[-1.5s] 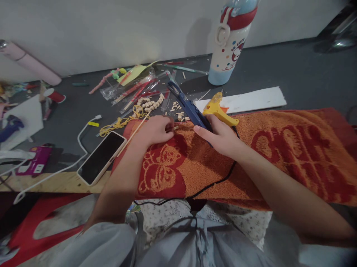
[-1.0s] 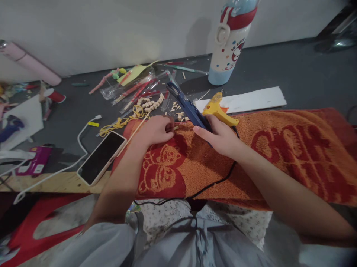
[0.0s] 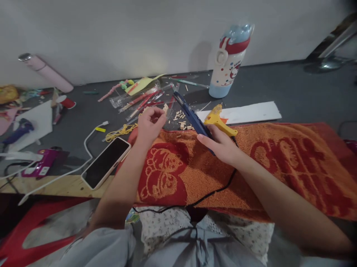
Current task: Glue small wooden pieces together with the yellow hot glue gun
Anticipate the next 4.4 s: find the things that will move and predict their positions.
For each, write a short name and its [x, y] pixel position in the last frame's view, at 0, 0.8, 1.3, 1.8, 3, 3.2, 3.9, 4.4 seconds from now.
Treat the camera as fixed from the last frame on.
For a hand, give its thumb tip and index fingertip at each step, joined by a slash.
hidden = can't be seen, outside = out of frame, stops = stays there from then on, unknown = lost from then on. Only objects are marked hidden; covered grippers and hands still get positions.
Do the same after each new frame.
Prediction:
dark blue hair straightener: [194, 119] [185, 127] stops
left hand: [165, 115]/[164, 116] [164, 115]/[163, 114] [168, 114]/[164, 115] [169, 113]/[159, 113] [169, 115]/[151, 118] [170, 115]/[152, 118] [170, 114]/[159, 113] [167, 118]/[171, 121]
right hand: [197, 134]/[200, 134] [190, 146]/[195, 133] [191, 145]/[195, 133] [191, 143]/[196, 137] [195, 140]/[195, 135] [195, 141]/[194, 134] [196, 138]/[197, 137] [196, 138]/[197, 136]

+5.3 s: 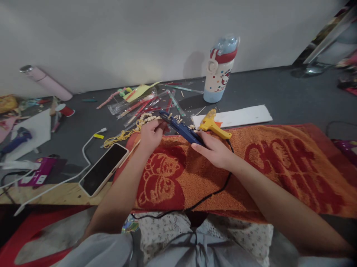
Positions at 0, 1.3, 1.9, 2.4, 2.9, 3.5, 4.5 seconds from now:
dark blue hair straightener: [183, 131] [179, 127] [180, 127] [189, 123] [189, 126] [185, 131] [185, 131]
short thin wooden stick: [166, 120] [167, 112] [168, 111] [172, 110] [169, 113] [166, 119] [166, 120]
left hand: [166, 124]/[167, 130] [192, 138]/[191, 126] [192, 135]/[190, 131] [168, 119]/[167, 116] [168, 120]/[165, 123] [170, 122]/[169, 122] [166, 125]/[169, 125]
right hand: [191, 144]/[191, 138] [187, 143]/[182, 133] [189, 142]/[183, 134] [197, 135]/[197, 139] [195, 138]/[194, 138] [192, 145]/[194, 140] [192, 145]/[194, 140]

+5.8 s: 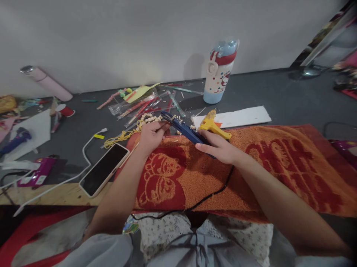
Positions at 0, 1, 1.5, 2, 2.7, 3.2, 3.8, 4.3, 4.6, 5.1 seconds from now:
short thin wooden stick: [167, 122] [172, 112] [169, 114] [170, 113] [171, 117] [168, 122] [169, 119] stops
left hand: [173, 124]/[169, 135] [194, 136]/[192, 134] [193, 137]/[189, 131] [193, 137]/[188, 128] [169, 122]/[169, 118] [168, 126]/[167, 121] [166, 124]/[168, 132] [167, 124]/[171, 128] [166, 124]/[169, 125] [167, 124]/[169, 122]
right hand: [194, 145]/[195, 142] [192, 141]/[187, 136] [188, 144]/[183, 132] [189, 142]/[183, 133] [192, 143]/[188, 140] [192, 147]/[186, 141] [191, 146]/[192, 141] [194, 145]/[194, 139] stops

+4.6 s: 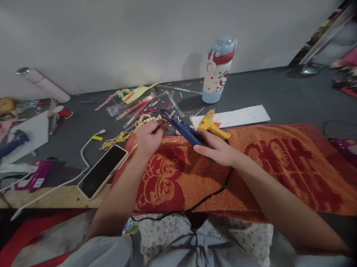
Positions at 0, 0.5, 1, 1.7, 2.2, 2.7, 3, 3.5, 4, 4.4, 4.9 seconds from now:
dark blue hair straightener: [185, 131] [186, 131] [186, 131] [184, 131] [183, 131] [184, 131] [184, 131] [185, 123] [178, 129] stops
short thin wooden stick: [168, 119] [169, 118] [169, 119] [169, 120] [168, 120] [167, 122] [168, 121] [170, 109] [166, 115] stops
left hand: [164, 125]/[167, 126] [165, 125]/[168, 122] [166, 125]/[170, 126] [165, 126]/[166, 135] [166, 124]/[165, 134] [170, 125]/[164, 135] [168, 125]/[166, 135] [174, 124]/[182, 126] [190, 139]/[188, 129] stops
right hand: [192, 146]/[192, 140] [193, 145]/[192, 139] [193, 145]/[191, 136] [192, 144]/[193, 143] [191, 143]/[191, 141] [192, 143]/[194, 143] [192, 142]/[193, 142] [192, 138]/[190, 138] [187, 147]/[183, 132] stops

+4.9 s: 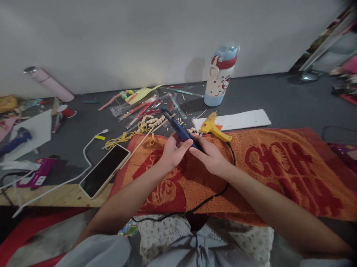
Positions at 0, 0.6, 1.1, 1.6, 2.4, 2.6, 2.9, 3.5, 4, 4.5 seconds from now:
dark blue hair straightener: [181, 131] [189, 127] [187, 136] [186, 137] [187, 131] stops
short thin wooden stick: [168, 119] [175, 112] [170, 121] [169, 123] [172, 119] stops
left hand: [194, 140]/[191, 130] [176, 125]/[176, 121] [167, 123]/[170, 121] [164, 123]/[168, 123] [167, 126]/[170, 132] [168, 126]/[170, 132] [171, 126]/[171, 132] [171, 125]/[171, 129] [172, 124]/[174, 132] [169, 124]/[169, 136]
right hand: [189, 147]/[186, 135] [194, 140]/[192, 142] [193, 149]/[186, 141] [192, 150]/[185, 140] [191, 149]/[195, 136] [195, 146]/[191, 141] [194, 148]/[193, 140] [195, 147]/[192, 135] [196, 146]/[192, 134] [196, 144]/[194, 141]

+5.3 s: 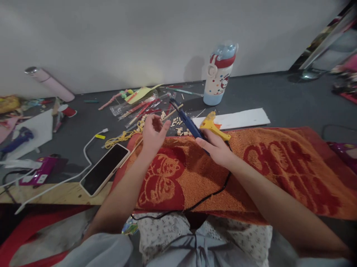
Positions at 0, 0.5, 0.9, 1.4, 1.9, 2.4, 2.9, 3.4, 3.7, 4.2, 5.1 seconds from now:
dark blue hair straightener: [189, 124] [181, 128] [181, 129] [181, 130] [182, 124] [191, 125] [191, 123] [193, 122] [195, 125] [191, 127] [191, 128]
short thin wooden stick: [174, 111] [169, 115] [169, 115] [169, 117] [169, 112] [169, 109] [160, 92] hidden hidden hidden hidden
left hand: [170, 121]/[163, 121] [193, 139]/[194, 128] [192, 139]/[191, 130] [192, 137]/[190, 134] [192, 134]/[190, 132] [167, 116]/[169, 114] [161, 102]/[162, 102] unknown
right hand: [195, 138]/[194, 136] [188, 145]/[184, 134] [188, 145]/[185, 135] [188, 145]/[185, 138] [188, 140]/[187, 141] [194, 135]/[195, 142] [196, 130]/[194, 140] [197, 131]/[195, 140] [198, 131]/[195, 140] [194, 133]/[195, 143] [192, 134]/[193, 142]

